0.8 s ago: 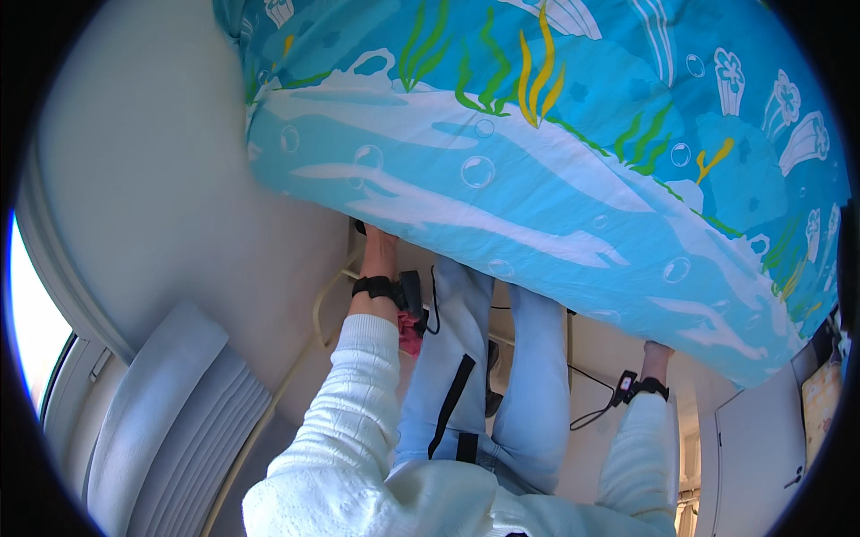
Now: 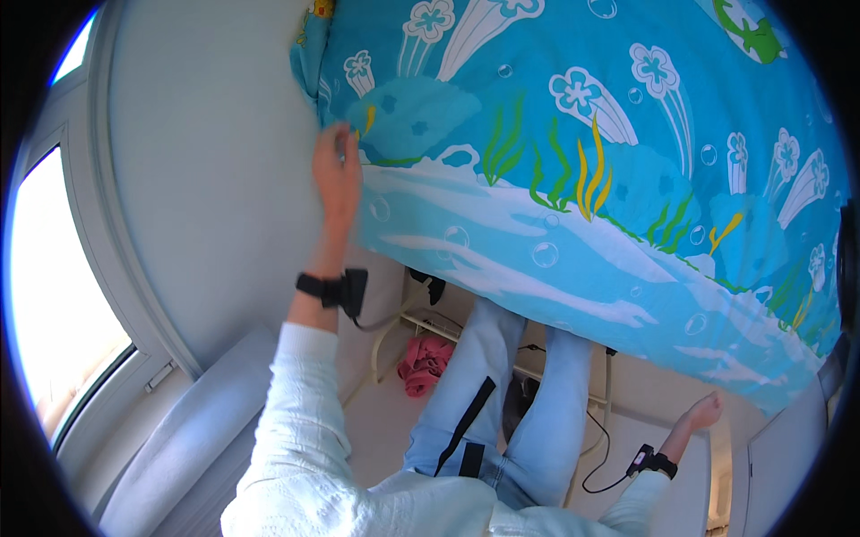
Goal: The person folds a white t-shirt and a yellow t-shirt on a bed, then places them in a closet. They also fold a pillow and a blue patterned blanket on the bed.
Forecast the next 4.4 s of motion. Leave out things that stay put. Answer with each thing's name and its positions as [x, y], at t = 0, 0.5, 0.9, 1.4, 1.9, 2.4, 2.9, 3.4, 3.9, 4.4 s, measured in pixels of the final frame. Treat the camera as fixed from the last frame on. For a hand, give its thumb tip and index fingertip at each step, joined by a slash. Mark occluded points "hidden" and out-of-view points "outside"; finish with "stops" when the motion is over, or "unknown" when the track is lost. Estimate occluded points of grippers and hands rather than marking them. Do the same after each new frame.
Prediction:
blue patterned bed sheet: [591, 134] [590, 124] [576, 103] [577, 112] [581, 124] [587, 138] [591, 143] [617, 108] [617, 108] [765, 156]
left hand: [355, 142]/[349, 130] [351, 52]/[354, 62] [358, 59]/[332, 50] [333, 41]/[339, 60] [332, 40]/[336, 59] [329, 109]/[344, 126] [341, 82]/[340, 91] [467, 92]/[463, 58] [685, 375]/[693, 369] [771, 298]/[797, 277]
right hand: [712, 392]/[710, 394] [732, 180]/[738, 179] [724, 172]/[729, 175] [725, 178]/[732, 183] [720, 178]/[727, 183] [725, 179]/[730, 184] [716, 178]/[726, 181] [697, 151]/[713, 153] [769, 310]/[790, 301] [754, 395]/[744, 387]

